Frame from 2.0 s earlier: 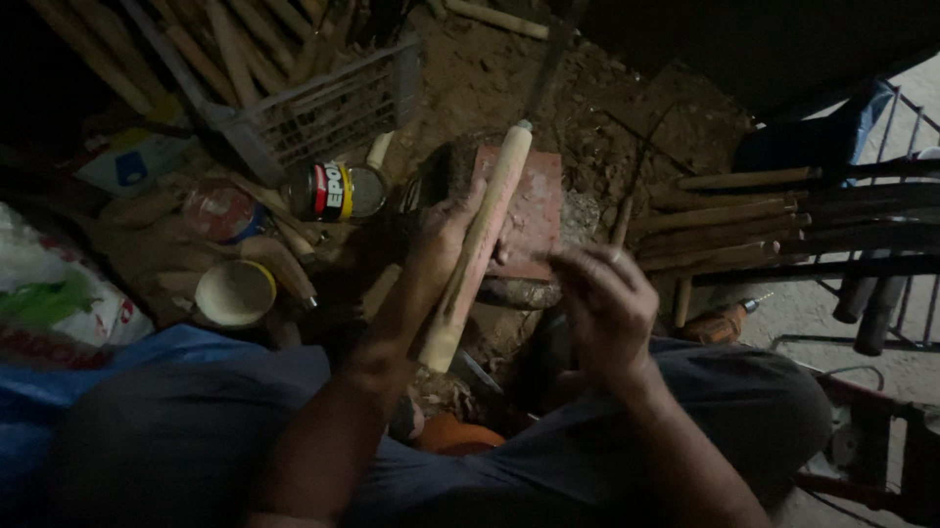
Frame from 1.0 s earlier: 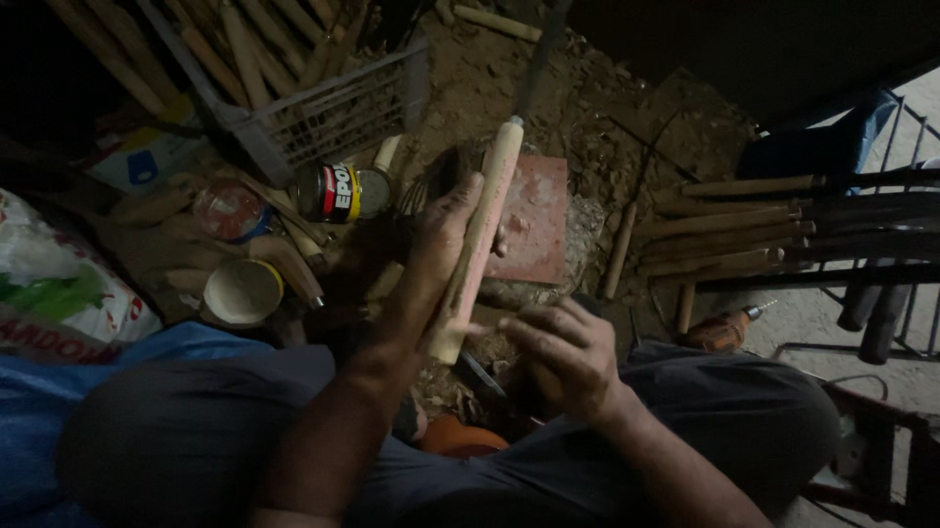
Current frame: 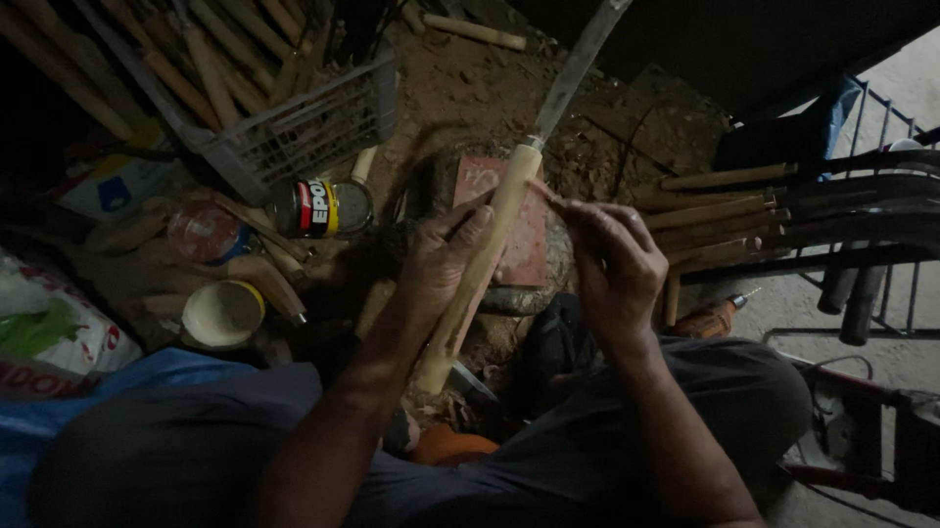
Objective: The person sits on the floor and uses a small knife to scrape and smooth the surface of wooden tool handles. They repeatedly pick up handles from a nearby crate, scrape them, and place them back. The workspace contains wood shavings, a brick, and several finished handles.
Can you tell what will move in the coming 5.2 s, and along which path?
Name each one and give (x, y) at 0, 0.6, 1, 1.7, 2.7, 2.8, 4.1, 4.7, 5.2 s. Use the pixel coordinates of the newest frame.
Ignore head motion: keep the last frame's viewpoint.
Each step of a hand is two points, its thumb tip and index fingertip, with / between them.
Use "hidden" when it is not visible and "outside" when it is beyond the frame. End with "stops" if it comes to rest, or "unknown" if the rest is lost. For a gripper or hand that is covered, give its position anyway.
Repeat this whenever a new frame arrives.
sickle with pink-smeared wooden handle: (519, 173) (479, 155) (482, 156) (460, 128) (602, 210) (606, 212) (601, 214) (602, 213) (625, 200)
small knife-like scraper: (558, 204) (556, 231) (522, 249) stops
left hand: (482, 216)/(503, 194) (442, 191)/(481, 214) (451, 197)/(486, 211) (451, 178)/(479, 179) (507, 208)/(517, 197) (494, 220)/(503, 211) (465, 253)/(474, 253) (455, 263)/(462, 263) (612, 379)/(669, 306)
right hand: (576, 222)/(575, 204) (554, 232)/(564, 223) (519, 250)/(533, 240) (484, 333)/(498, 274) (575, 280)/(576, 277) (581, 282)/(584, 281) (580, 276)/(581, 284) (580, 273)/(580, 288) (655, 238)/(648, 198)

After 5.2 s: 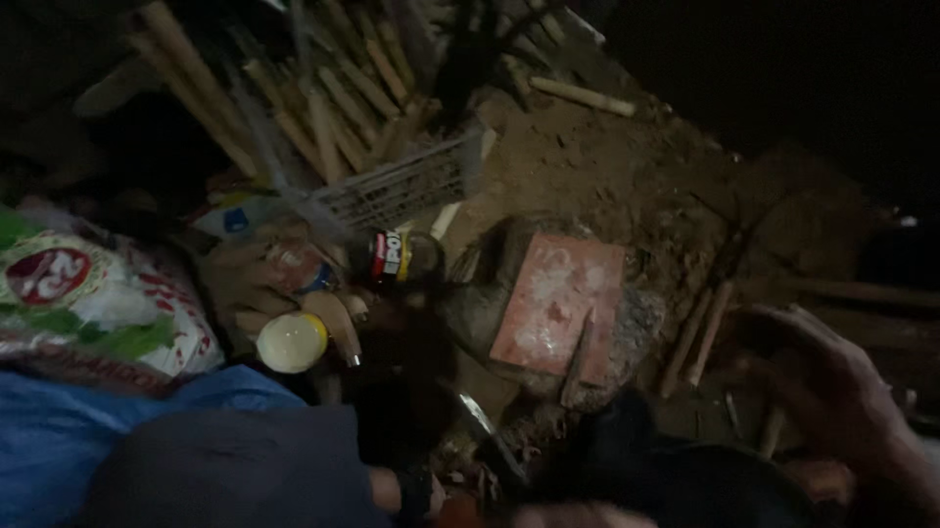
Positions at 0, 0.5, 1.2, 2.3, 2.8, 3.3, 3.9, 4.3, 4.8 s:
wooden-handled sickle: hidden (76, 99) (321, 101) (359, 61) (469, 171) (465, 148) (453, 163) (466, 222) (436, 305)
left hand: outside outside (349, 99)/(339, 87) (373, 90)/(382, 49) (465, 214)/(486, 138) (475, 257)/(491, 166) (458, 254)/(478, 166) (467, 285)/(452, 168) (404, 290)/(449, 294)
right hand: (746, 362)/(744, 312) (532, 388)/(492, 344) (528, 368)/(515, 349) (500, 345)/(500, 310) (488, 369)/(492, 311) (502, 401)/(521, 330) (501, 390)/(518, 319) (492, 373)/(512, 320) (476, 378)/(493, 340)

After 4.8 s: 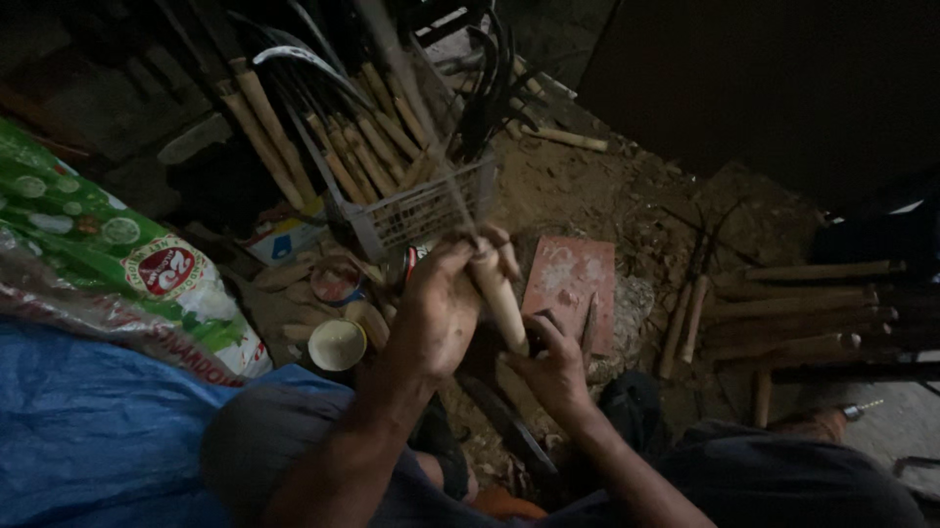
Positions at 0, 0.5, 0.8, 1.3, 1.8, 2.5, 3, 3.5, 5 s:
wooden-handled sickle: (485, 261) (444, 281) (462, 285) (415, 262) (425, 273) (443, 259) (428, 283) (439, 275) (445, 293)
left hand: (466, 242)/(498, 244) (431, 261)/(442, 268) (447, 265)/(474, 267) (426, 259)/(423, 247) (439, 261)/(423, 245) (452, 253)/(446, 251) (444, 271)/(419, 252) (454, 267)/(436, 254) (336, 70)/(342, 84)
right hand: (503, 356)/(516, 321) (480, 384)/(490, 349) (462, 395)/(469, 353) (485, 369)/(495, 334) (493, 368)/(499, 342) (494, 377)/(501, 351) (498, 377)/(500, 357) (498, 380)/(501, 357) (500, 370)/(501, 352)

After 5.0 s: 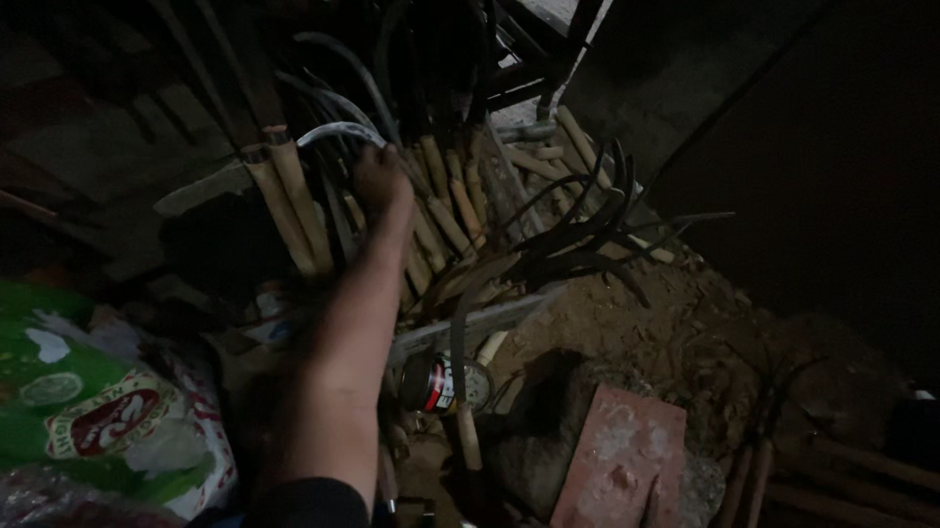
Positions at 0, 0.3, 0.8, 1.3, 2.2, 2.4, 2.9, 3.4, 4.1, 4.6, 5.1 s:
wooden-handled sickle: (464, 411) (464, 411) (464, 411) (464, 411) (464, 411) (464, 411) hidden hidden (456, 373) (426, 377) (607, 380)
wooden-handled sickle with shiny blade: (427, 199) (426, 184) (408, 304) (502, 351) outside (392, 502) (461, 460) (493, 492) (608, 418) (521, 422) (635, 414)
left hand: (388, 135)/(391, 150) (394, 137)/(390, 142) (352, 171)/(361, 165) outside/(466, 347) outside outside outside outside (455, 366)/(430, 358) (472, 381)/(444, 351) (644, 441)/(637, 427)
right hand: (508, 509)/(511, 478) (501, 507)/(505, 472) (533, 494)/(556, 437) outside/(559, 505) outside outside outside outside outside/(588, 511) outside/(542, 491) (606, 523)/(623, 477)

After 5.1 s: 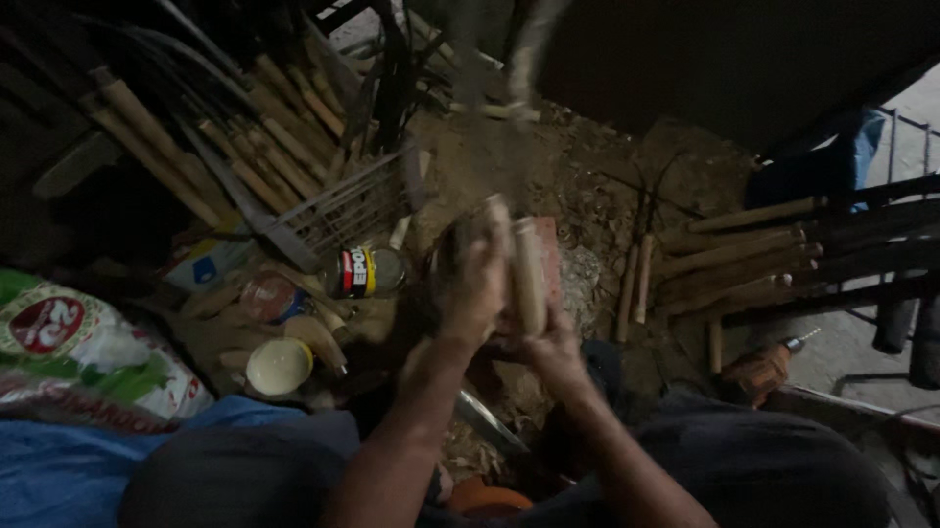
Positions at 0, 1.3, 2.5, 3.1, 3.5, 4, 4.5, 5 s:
wooden-handled sickle: (496, 217) (544, 199) stops
wooden-handled sickle with shiny blade: (526, 235) (561, 203) stops
wooden-handled sickle: hidden (342, 148) (197, 130) (214, 270) (213, 316) (215, 323) (270, 317) (230, 316)
left hand: (501, 225)/(512, 231) (376, 150)/(360, 142) (229, 134)/(232, 105) (319, 300)/(229, 182) (327, 317)/(264, 245) (365, 348)/(290, 257) (379, 346)/(334, 259) (335, 331)/(283, 253)
right hand: (518, 318)/(528, 284) (606, 209)/(614, 191) (494, 285)/(493, 253) (489, 342)/(493, 303) (514, 356)/(489, 342) (526, 354)/(488, 354) (484, 371)/(491, 342) (495, 383)/(520, 329)

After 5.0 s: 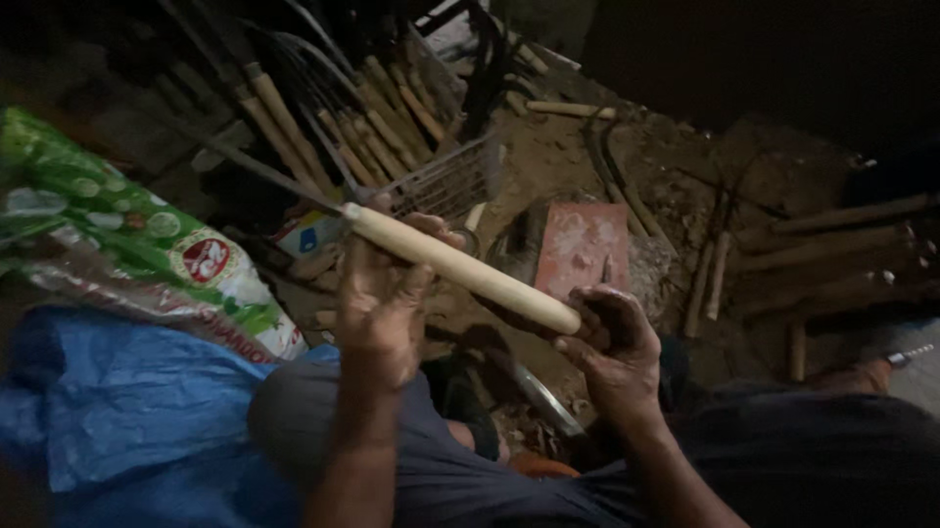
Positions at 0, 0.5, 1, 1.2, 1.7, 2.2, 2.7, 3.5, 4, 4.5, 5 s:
wooden-handled sickle: (364, 223) (475, 221) (721, 92) (672, 148) (623, 188) stops
sickle with reddish wooden handle: hidden hidden hidden hidden (452, 140) (445, 123) (403, 103) (408, 166) (402, 173) (349, 192) (516, 176)
left hand: (429, 264)/(393, 197) (509, 270)/(490, 207) (486, 252)/(482, 223) (477, 259)/(469, 240) (439, 151)/(425, 129) (435, 135)/(439, 105) (406, 123)/(407, 92) (441, 213)/(399, 119) (469, 248)/(405, 143) (415, 241)/(366, 152) (538, 258)/(496, 178)
right hand: (558, 345)/(586, 297) (526, 316)/(533, 271) (700, 179)/(719, 169) (666, 200)/(685, 191) (628, 222)/(636, 212) (664, 182)/(672, 176) (561, 201)/(559, 178) (543, 313)/(540, 274) (537, 325)/(551, 278) (565, 335)/(584, 295) (541, 286)/(560, 253)

